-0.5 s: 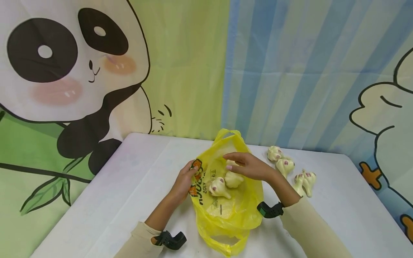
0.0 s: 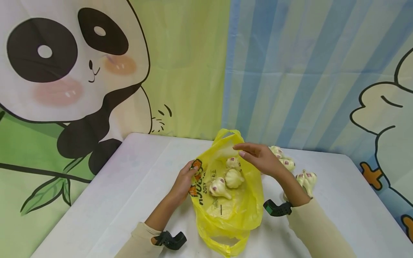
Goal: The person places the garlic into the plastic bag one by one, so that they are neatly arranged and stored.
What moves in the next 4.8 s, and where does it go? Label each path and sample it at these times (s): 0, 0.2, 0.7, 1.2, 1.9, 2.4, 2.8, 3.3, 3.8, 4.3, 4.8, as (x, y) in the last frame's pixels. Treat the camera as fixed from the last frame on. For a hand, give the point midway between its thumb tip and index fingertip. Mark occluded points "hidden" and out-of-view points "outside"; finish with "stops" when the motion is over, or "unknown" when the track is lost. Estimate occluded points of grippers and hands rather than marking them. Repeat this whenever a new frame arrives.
white garlic bulb: (287, 195) (287, 195) (287, 195) (287, 195) (287, 195) (287, 195) (287, 195) (296, 194) (296, 194) (295, 192) (292, 190)
right hand: (236, 152) (243, 150) (259, 149) (276, 158) (288, 167) (297, 173) (295, 177) (289, 183) (291, 185) (290, 183) (289, 180)

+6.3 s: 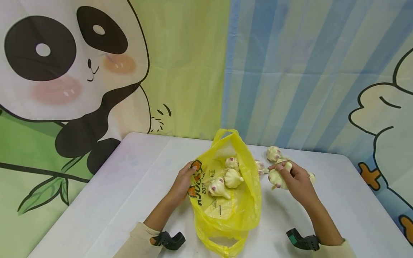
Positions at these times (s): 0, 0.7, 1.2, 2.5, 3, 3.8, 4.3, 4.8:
white garlic bulb: (278, 177) (266, 167) (251, 165) (230, 160) (223, 167) (218, 168) stops
right hand: (275, 168) (263, 158) (248, 156) (229, 155) (220, 161) (215, 158) (219, 157) (229, 151)

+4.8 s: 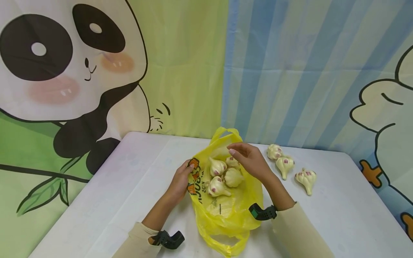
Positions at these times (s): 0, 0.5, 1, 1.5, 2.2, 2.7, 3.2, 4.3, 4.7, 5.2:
white garlic bulb: (260, 167) (260, 167) (260, 167) (260, 167) (260, 167) (260, 165) (261, 164) (263, 161) (263, 158) (261, 152)
right hand: (229, 150) (244, 142) (253, 147) (258, 152) (259, 157) (258, 159) (257, 161) (261, 157) (262, 153) (262, 145)

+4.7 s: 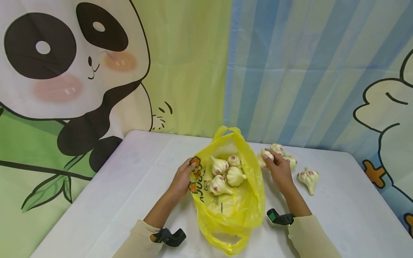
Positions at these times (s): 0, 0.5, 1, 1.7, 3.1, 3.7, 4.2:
white garlic bulb: (265, 158) (263, 152) (266, 144) (253, 144) (224, 171) stops
right hand: (264, 152) (264, 145) (269, 137) (253, 138) (225, 155) (228, 156) (232, 156)

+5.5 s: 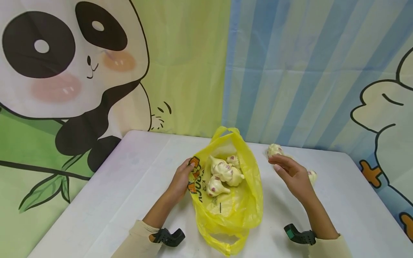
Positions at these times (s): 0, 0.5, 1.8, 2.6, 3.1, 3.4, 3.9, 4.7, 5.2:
white garlic bulb: (312, 177) (312, 177) (312, 177) (309, 178) (313, 174) (312, 172) (308, 166) (296, 154) (283, 147)
right hand: (273, 162) (303, 168) (310, 173) (309, 175) (314, 170) (313, 168) (310, 163) (295, 149) (283, 143)

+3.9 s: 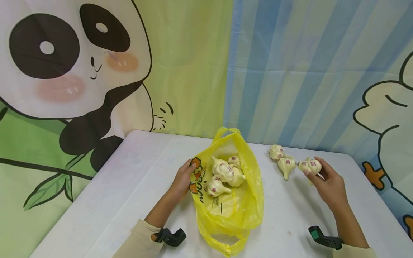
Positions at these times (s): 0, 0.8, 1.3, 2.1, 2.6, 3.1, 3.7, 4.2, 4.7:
white garlic bulb: (310, 167) (297, 154) (284, 148) (243, 149) (223, 160) (211, 173) (202, 183) stops
right hand: (311, 164) (297, 150) (285, 144) (243, 147) (221, 157) (214, 160) (216, 165) (226, 161) (247, 152)

